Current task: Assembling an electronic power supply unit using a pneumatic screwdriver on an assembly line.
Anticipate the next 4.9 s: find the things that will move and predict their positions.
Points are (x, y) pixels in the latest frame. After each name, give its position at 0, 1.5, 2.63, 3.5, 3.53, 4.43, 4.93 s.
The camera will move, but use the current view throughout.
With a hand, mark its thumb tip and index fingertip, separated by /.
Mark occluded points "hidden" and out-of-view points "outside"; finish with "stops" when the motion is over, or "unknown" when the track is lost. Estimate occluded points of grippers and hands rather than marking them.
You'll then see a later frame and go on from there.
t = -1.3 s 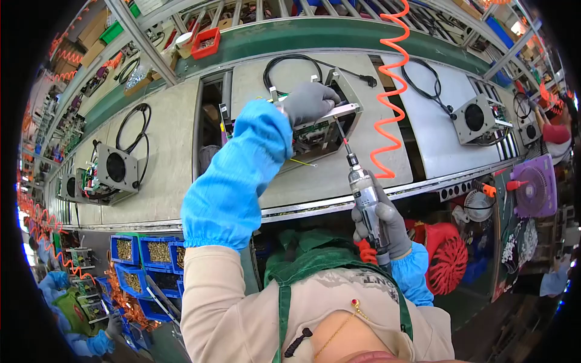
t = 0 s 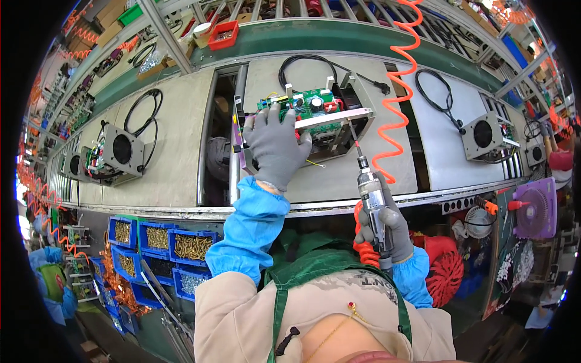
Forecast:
pneumatic screwdriver: (371, 195) (376, 210) (321, 237) (314, 237) (314, 236) (356, 208) (357, 203)
brass screw: hidden hidden (257, 200) (238, 205) (238, 203) (279, 159) (305, 132)
left hand: (304, 135)/(291, 112) (186, 235)/(184, 233) (248, 192)/(251, 185) (195, 285)/(193, 286) (195, 286)/(193, 287) (295, 114)/(295, 110) (295, 120)/(297, 118)
right hand: (385, 212)/(378, 177) (403, 216)/(365, 213) (335, 260)/(314, 217) (332, 257)/(307, 217) (332, 258)/(306, 217) (363, 232)/(357, 185) (365, 230)/(360, 186)

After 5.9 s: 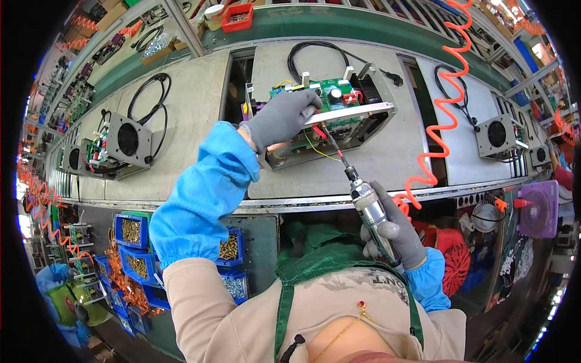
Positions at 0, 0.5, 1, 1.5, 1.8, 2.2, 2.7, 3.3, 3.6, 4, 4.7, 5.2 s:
pneumatic screwdriver: (369, 207) (361, 210) (357, 207) (354, 209) (350, 211) (350, 208) (350, 208) (355, 215) (359, 219) (403, 185) (396, 170) (397, 171)
open power supply unit with green circuit board: (324, 114) (324, 114) (324, 114) (324, 114) (324, 114) (324, 114) (324, 114) (324, 114) (324, 114) (324, 114) (318, 115) (307, 109)
left hand: (315, 110)/(318, 106) (324, 110)/(325, 107) (328, 111)/(329, 109) (325, 112)/(330, 109) (317, 126)/(330, 113) (315, 129)/(329, 112) (322, 131)/(329, 114) (339, 168)/(362, 154) (336, 202)/(348, 180) (235, 134)/(233, 123) (240, 116)/(240, 109) (313, 158)/(312, 158)
right hand: (380, 229)/(372, 188) (363, 237)/(371, 192) (359, 235)/(368, 192) (354, 235)/(364, 191) (348, 238)/(363, 193) (349, 238)/(363, 190) (344, 237)/(362, 188) (349, 246)/(363, 197) (356, 243)/(366, 204) (405, 197)/(409, 184) (390, 177)/(390, 162) (334, 177)/(319, 155)

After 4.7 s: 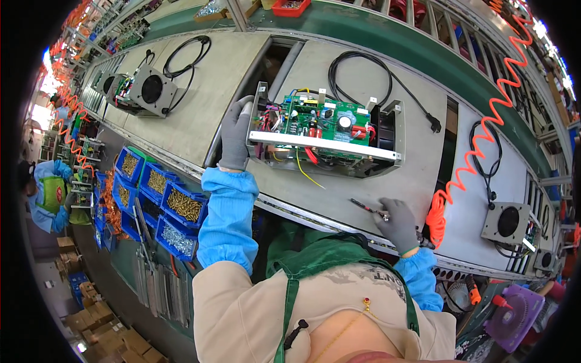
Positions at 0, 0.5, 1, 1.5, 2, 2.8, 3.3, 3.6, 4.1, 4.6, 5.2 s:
pneumatic screwdriver: (385, 216) (378, 220) (378, 220) (378, 220) (378, 220) (378, 220) (378, 220) (378, 220) (378, 220) (378, 220) (396, 230)
open power supply unit with green circuit board: (325, 132) (310, 124) (310, 124) (310, 124) (310, 124) (310, 124) (331, 129) (350, 123) (377, 133) (359, 140) (372, 133)
left hand: (248, 107)/(253, 100) (296, 173)/(299, 172) (281, 149)/(292, 144) (293, 151)/(292, 140) (289, 152)/(291, 142) (271, 159)/(276, 151) (265, 85)/(281, 89) (283, 136)/(289, 128) (348, 87)/(350, 74) (309, 118)/(306, 114) (315, 203)/(314, 188)
right hand: (377, 220)/(384, 205) (306, 200)/(299, 173) (309, 146)/(301, 128) (302, 141)/(289, 125) (309, 146)/(303, 134) (321, 117)/(327, 115) (417, 143)/(421, 131) (426, 79)/(417, 78) (387, 216)/(393, 212) (361, 204)/(396, 193) (406, 240)/(408, 224)

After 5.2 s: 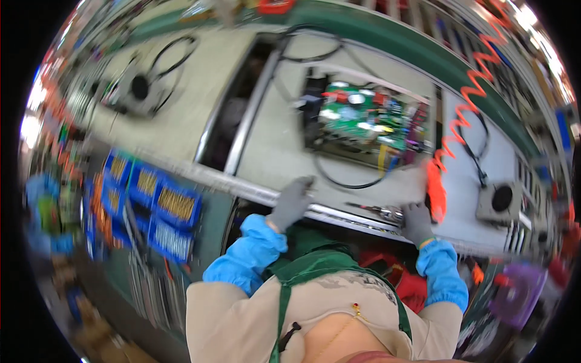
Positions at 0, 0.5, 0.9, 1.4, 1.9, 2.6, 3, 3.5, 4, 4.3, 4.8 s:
pneumatic screwdriver: (395, 215) (380, 242) (338, 235) (331, 243) (318, 254) (322, 255) (310, 257) (288, 245) (276, 244) (250, 242) (277, 227)
long silver metal bar: (134, 234) (134, 234) (134, 234) (134, 234) (134, 234) (134, 234) (134, 234) (134, 234) (134, 234) (134, 234) (120, 222)
brass screw: hidden hidden hidden hidden (257, 187) (268, 189) hidden hidden hidden hidden (223, 166)
left hand: (312, 192)/(310, 178) (190, 206)/(183, 197) (184, 192)/(180, 192) (175, 191)/(173, 191) (246, 184)/(253, 180) (259, 183)/(271, 186) (247, 188)/(258, 192) (228, 189)/(238, 192) (212, 198)/(222, 200) (195, 201)/(207, 197) (129, 236)/(126, 234)
right hand: (404, 226)/(405, 210) (400, 252)/(375, 243) (365, 236)/(339, 231) (354, 247)/(333, 233) (331, 278)/(322, 226) (329, 281)/(326, 228) (323, 282)/(314, 230) (303, 265)/(292, 216) (293, 267)/(279, 216) (269, 264)/(260, 216) (289, 251)/(288, 199)

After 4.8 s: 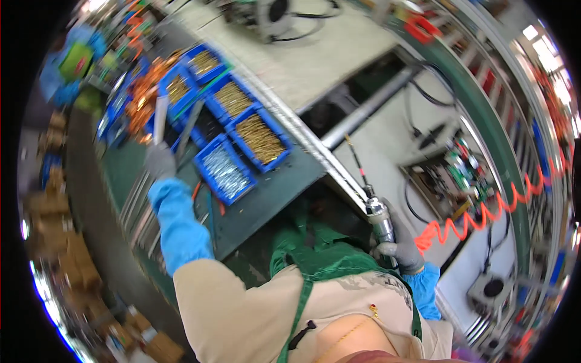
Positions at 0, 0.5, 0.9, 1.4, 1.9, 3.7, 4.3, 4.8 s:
pneumatic screwdriver: (381, 222) (441, 288) (437, 304) (435, 290) (434, 285) (433, 249) (438, 255) (441, 259)
long silver metal bar: (161, 123) (458, 177) (466, 182) (466, 180) (468, 180) (468, 181) stops
brass screw: (348, 140) (442, 206) (488, 248) (479, 228) (477, 221) (471, 203) hidden hidden
left hand: (162, 143)/(157, 139) (442, 167)/(458, 168) (461, 183)/(473, 186) (461, 185)/(471, 184) (463, 183)/(473, 183) (462, 185)/(478, 182) (433, 173)/(433, 140) (257, 138)/(258, 131)
right hand: (382, 248)/(383, 201) (438, 317)/(445, 271) (436, 329)/(441, 292) (435, 314)/(437, 279) (433, 307)/(435, 273) (436, 269)/(437, 240) (438, 273)/(442, 247) (444, 273)/(432, 262)

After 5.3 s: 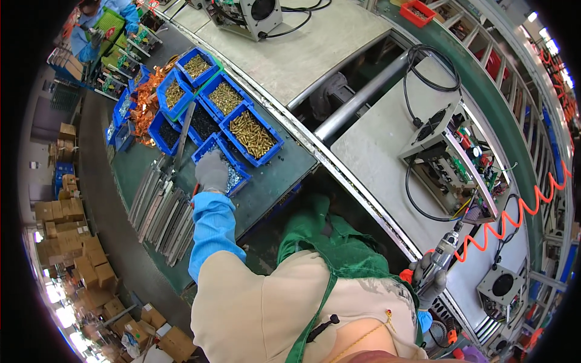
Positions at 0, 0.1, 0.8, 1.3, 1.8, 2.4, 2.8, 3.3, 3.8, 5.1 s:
pneumatic screwdriver: (442, 256) (443, 255) (437, 250) (433, 248) (430, 244) (431, 242) (431, 243) (429, 246) (424, 251) (431, 248)
long silver metal bar: (474, 172) (474, 172) (474, 172) (471, 181) (474, 178) (474, 182) (474, 179) (474, 184) (472, 176) (474, 181)
left hand: (222, 160)/(219, 155) (221, 158)/(219, 152) (457, 149)/(461, 149) (472, 179)/(472, 178) (469, 180)/(472, 178) (466, 183)/(473, 175) (466, 182)/(474, 176) (463, 184)/(471, 179) (443, 229)/(454, 239) (466, 181)/(473, 176)
right hand: (440, 272)/(432, 254) (440, 273)/(435, 255) (439, 272)/(443, 242) (430, 265)/(440, 240) (422, 260)/(438, 238) (416, 255)/(443, 237) (417, 257)/(443, 239) (421, 258)/(442, 240) (437, 259)/(430, 238) (425, 262)/(424, 243)

